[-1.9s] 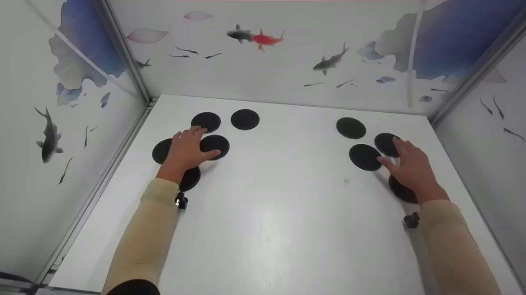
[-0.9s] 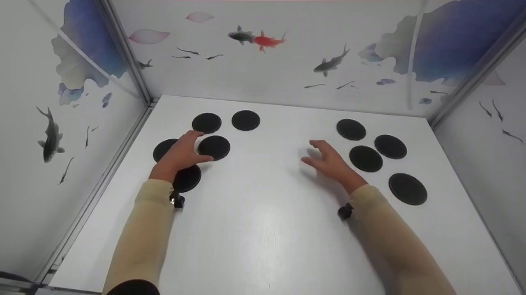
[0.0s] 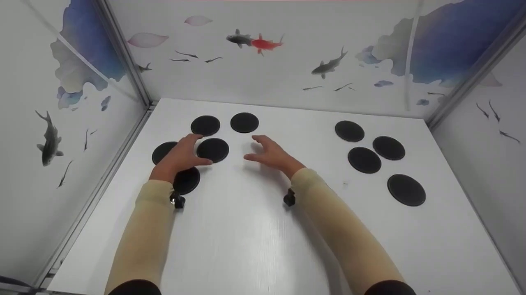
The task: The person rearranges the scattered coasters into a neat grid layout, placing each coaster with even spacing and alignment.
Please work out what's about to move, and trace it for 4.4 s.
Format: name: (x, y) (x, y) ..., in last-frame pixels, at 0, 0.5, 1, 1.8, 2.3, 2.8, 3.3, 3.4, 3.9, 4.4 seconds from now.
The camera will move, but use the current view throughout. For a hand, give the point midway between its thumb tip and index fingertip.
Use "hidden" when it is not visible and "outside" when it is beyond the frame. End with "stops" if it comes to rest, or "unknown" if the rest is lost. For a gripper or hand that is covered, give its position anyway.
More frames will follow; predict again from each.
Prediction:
black round coaster: (213, 150) (213, 150) (213, 150) (213, 150) (213, 151) (217, 146) (225, 142) (227, 142) (236, 141) (246, 142)
left hand: (212, 150) (213, 150) (213, 151) (215, 151) (215, 152) (218, 147) (225, 143) (227, 142) (237, 143) (247, 143)
right hand: (253, 147) (234, 148) (225, 149) (221, 152) (221, 153) (226, 148) (235, 143) (237, 143) (246, 142) (255, 143)

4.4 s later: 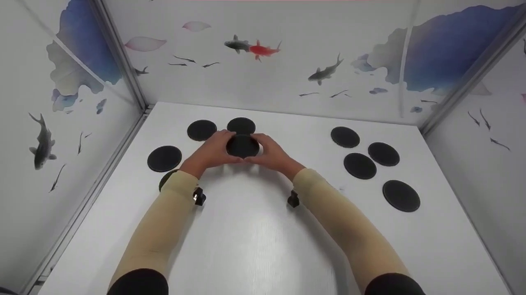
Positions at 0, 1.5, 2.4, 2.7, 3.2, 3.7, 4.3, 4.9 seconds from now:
black round coaster: (242, 147) (257, 149) (258, 155) stops
left hand: (243, 148) (256, 150) (258, 157) (259, 160) (258, 162) (258, 160) (258, 159) (269, 155)
right hand: (252, 148) (266, 151) (265, 159) (264, 159) (264, 161) (264, 161) (265, 161) (278, 155)

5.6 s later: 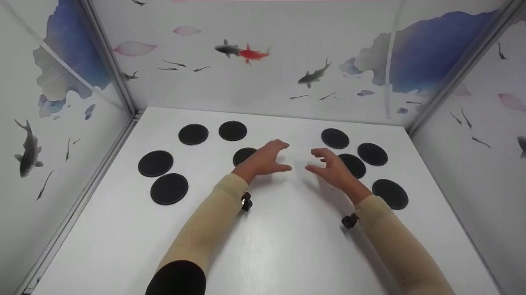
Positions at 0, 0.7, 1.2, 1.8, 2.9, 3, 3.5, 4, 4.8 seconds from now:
black round coaster: (350, 166) (350, 166) (350, 166) (350, 166) (352, 166) (352, 166) (352, 167) (351, 161) (338, 156)
left hand: (294, 157) (315, 158) (333, 163) (344, 161) (350, 171) (351, 172) (350, 172) (349, 164) (335, 156)
right hand: (312, 160) (340, 163) (356, 166) (361, 170) (357, 172) (357, 172) (355, 172) (359, 165) (348, 160)

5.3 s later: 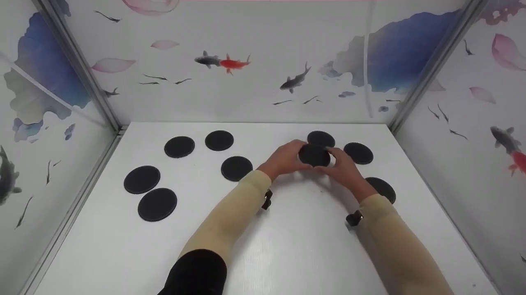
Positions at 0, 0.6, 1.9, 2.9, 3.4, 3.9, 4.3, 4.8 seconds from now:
black round coaster: (314, 155) (301, 156) (272, 162) (267, 165) stops
left hand: (312, 157) (299, 158) (270, 165) (266, 167) (267, 169) stops
right hand: (324, 159) (311, 158) (282, 164) (277, 166) (277, 168) (276, 169) stops

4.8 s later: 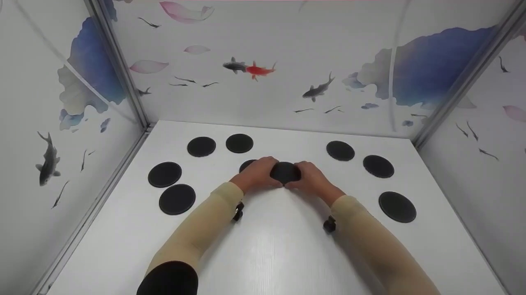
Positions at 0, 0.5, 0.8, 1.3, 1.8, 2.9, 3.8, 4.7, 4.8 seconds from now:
left hand: (284, 178) (284, 177) (283, 176) (283, 177) (284, 174) (330, 181) (375, 198) (387, 206) (389, 206)
right hand: (292, 179) (293, 179) (292, 179) (293, 178) (297, 175) (348, 174) (395, 195) (404, 207) (405, 208)

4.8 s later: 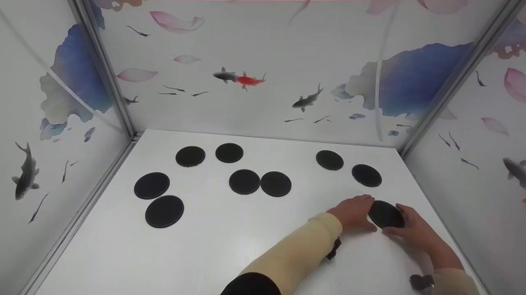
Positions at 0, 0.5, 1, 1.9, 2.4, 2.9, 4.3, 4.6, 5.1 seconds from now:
black round coaster: (386, 216) (387, 215) (386, 215) (373, 205) (363, 199) (353, 194) (321, 182) (318, 181) (310, 181)
left hand: (377, 215) (381, 218) (383, 220) (367, 208) (358, 201) (347, 195) (318, 183) (313, 183) (306, 182)
right hand: (393, 217) (393, 218) (390, 218) (377, 208) (370, 201) (359, 195) (328, 184) (323, 183) (317, 182)

